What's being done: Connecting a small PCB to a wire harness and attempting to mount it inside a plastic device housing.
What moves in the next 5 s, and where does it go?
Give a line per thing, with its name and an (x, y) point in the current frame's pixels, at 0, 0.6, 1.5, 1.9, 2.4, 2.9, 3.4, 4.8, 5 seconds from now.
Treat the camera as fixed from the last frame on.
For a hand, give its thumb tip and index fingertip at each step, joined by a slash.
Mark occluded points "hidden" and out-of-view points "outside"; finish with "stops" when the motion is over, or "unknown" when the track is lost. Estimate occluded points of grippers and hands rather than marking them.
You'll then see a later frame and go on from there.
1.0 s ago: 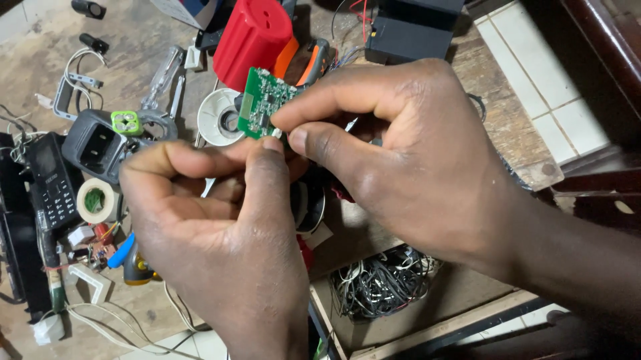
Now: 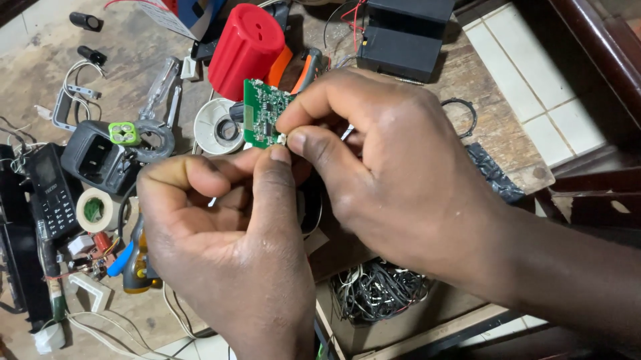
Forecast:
small green circuit board: (266, 114) (262, 117) (266, 114) (266, 124) (267, 131) (273, 125) (259, 121) (257, 129) (255, 130)
left hand: (269, 152)/(223, 184) (264, 157)/(213, 192) (267, 156)/(218, 187) (259, 156)/(222, 131) (270, 154)/(232, 136) (262, 157)/(233, 126) (253, 155)/(227, 117) (222, 157)/(216, 129) (225, 159)/(222, 131)
right hand: (302, 129)/(289, 139) (300, 140)/(274, 144) (313, 138)/(289, 156) (308, 122)/(269, 93) (298, 127)/(287, 133) (310, 114)/(303, 112) (318, 129)/(280, 133) (306, 146)/(286, 114) (284, 141)/(277, 137)

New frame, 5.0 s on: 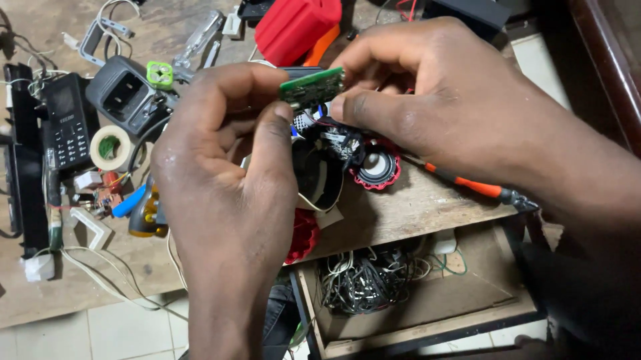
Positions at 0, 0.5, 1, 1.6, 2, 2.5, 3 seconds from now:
small green circuit board: (311, 88) (312, 80) (333, 58) (333, 63) (338, 60) (339, 61) (305, 102)
left hand: (281, 108)/(286, 79) (305, 129)/(303, 121) (249, 121)/(219, 94) (283, 171)/(267, 149) (280, 180)/(264, 148) (286, 174)/(267, 153) (303, 136)/(284, 76)
right hand: (332, 107)/(324, 102) (339, 88)/(338, 97) (356, 64)/(351, 75) (358, 64)/(351, 77) (362, 61)/(356, 71) (363, 62)/(363, 62) (333, 97)/(332, 90)

